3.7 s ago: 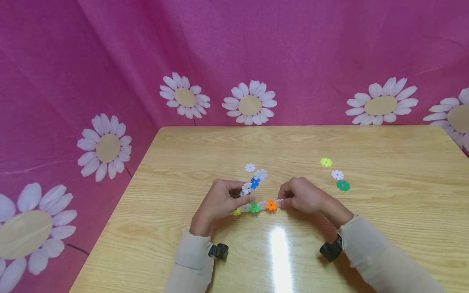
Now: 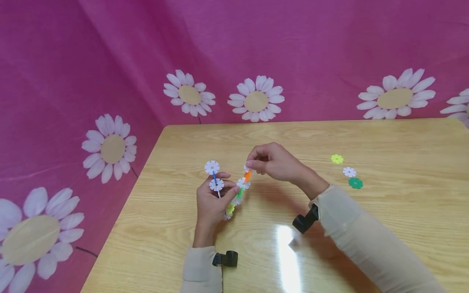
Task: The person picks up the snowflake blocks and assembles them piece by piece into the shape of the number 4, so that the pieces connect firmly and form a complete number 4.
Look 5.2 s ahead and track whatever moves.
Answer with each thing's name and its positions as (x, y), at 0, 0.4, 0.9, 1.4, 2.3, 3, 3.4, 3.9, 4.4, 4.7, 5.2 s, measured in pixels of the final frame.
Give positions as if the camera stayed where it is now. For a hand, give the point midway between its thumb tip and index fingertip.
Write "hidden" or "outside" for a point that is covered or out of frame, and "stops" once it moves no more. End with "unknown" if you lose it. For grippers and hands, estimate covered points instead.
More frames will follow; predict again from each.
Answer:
multicolored snowflake block assembly: (240, 194) (232, 193) (230, 193) (229, 193) (229, 192) (234, 191) (238, 191) (243, 192) (248, 192) stops
white snowflake block: (258, 166) (258, 166) (258, 166) (255, 165) (259, 167) (255, 179) (254, 182) (259, 185) (263, 186) stops
left hand: (237, 181) (230, 180) (229, 181) (228, 182) (229, 182) (234, 180) (237, 181) (243, 181) (249, 182) stops
right hand: (250, 165) (248, 158) (257, 160) (257, 164) (261, 168) (258, 180) (258, 181) (261, 183) (263, 183) stops

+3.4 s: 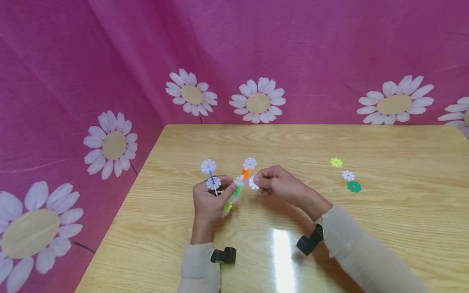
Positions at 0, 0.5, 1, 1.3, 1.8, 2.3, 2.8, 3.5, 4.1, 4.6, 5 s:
multicolored snowflake block assembly: (237, 191) (243, 192) (247, 192) stops
white snowflake block: (254, 182) (259, 185) (262, 186) stops
left hand: (237, 180) (243, 181) (249, 182) stops
right hand: (258, 182) (261, 183) (263, 183) (264, 185) (265, 185) (268, 184) (294, 175) (322, 174) (344, 179) (351, 184) (352, 186)

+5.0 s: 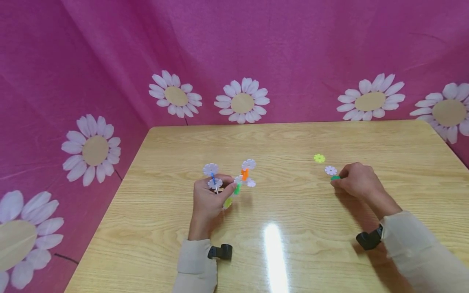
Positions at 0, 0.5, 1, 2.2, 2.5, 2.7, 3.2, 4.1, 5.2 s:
multicolored snowflake block assembly: (237, 190) (238, 190) (239, 189) (242, 191) (243, 191) (243, 191) (243, 192) (245, 191) (246, 179)
white snowflake block: (251, 183) (252, 184) (253, 184) (256, 184) (257, 185) (257, 186) (257, 186) (258, 185) (258, 169)
dark green snowflake block: (336, 178) (338, 180) (320, 179) (275, 183) (269, 184) (268, 185) (266, 186) (266, 184) (265, 167)
left hand: (238, 180) (240, 181) (240, 180) (243, 181) (243, 182) (244, 182) (244, 183) (246, 181) (245, 171)
right hand: (335, 180) (335, 182) (317, 182) (275, 183) (270, 184) (269, 184) (267, 185) (266, 184) (257, 181)

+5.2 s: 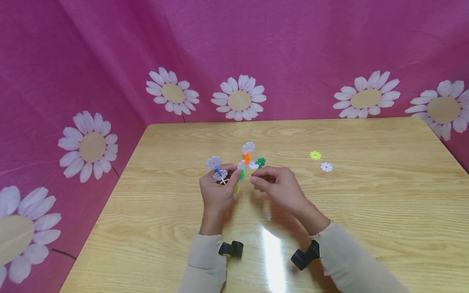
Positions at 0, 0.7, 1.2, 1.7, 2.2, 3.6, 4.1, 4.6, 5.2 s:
multicolored snowflake block assembly: (242, 175) (251, 171) (258, 169) (264, 176) (260, 186) (250, 186) stops
white snowflake block: (254, 165) (260, 164) (260, 166) (259, 168) (251, 177) hidden hidden hidden hidden
dark green snowflake block: (260, 163) (264, 159) (265, 160) (258, 166) (245, 177) (229, 179) stops
left hand: (241, 167) (251, 171) (255, 179) (247, 171) (257, 173) (248, 175) stops
right hand: (253, 177) (253, 173) (264, 170) (271, 176) (265, 184) (298, 165) (320, 161) (325, 164) (325, 168)

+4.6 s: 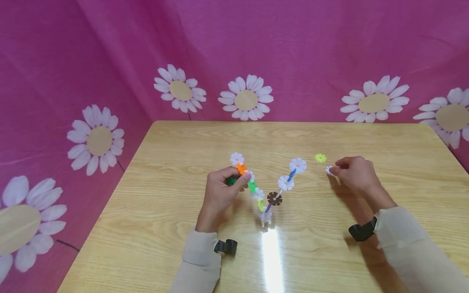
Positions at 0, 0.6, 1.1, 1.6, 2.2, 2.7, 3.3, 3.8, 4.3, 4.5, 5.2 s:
multicolored snowflake block assembly: (252, 186) (252, 186) (253, 184) (254, 179) (255, 177) (256, 178) (259, 179) stops
dark green snowflake block: (232, 181) (231, 181) (232, 180) (233, 177) (234, 176) (235, 176) (237, 178) stops
white snowflake block: (330, 170) (331, 169) (331, 172) (333, 164) (321, 157) (296, 160) (278, 164) (269, 167) stops
left hand: (251, 176) (250, 176) (251, 175) (252, 171) (254, 168) (255, 168) (256, 170) (258, 170) stops
right hand: (331, 167) (330, 172) (330, 173) (331, 166) (320, 160) (297, 163) (279, 167) (270, 169) stops

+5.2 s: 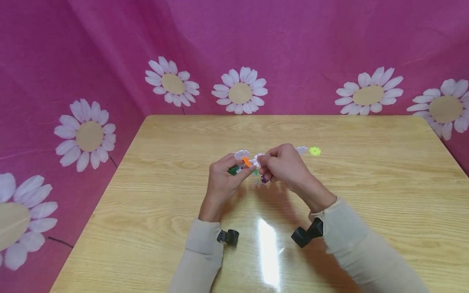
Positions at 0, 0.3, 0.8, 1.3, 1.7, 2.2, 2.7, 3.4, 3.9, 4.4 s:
multicolored snowflake block assembly: (256, 173) (258, 173) (258, 171) (254, 168) (245, 165) stops
dark green snowflake block: (234, 170) (234, 171) (234, 172) (231, 169) (224, 167) stops
white snowflake block: (259, 160) (260, 160) (259, 159) (256, 156) (247, 152) stops
left hand: (254, 163) (256, 164) (254, 165) (251, 162) (243, 159) stops
right hand: (260, 163) (262, 162) (261, 162) (266, 161) (289, 160) (310, 153) (317, 148) (314, 149) (314, 152) (317, 154)

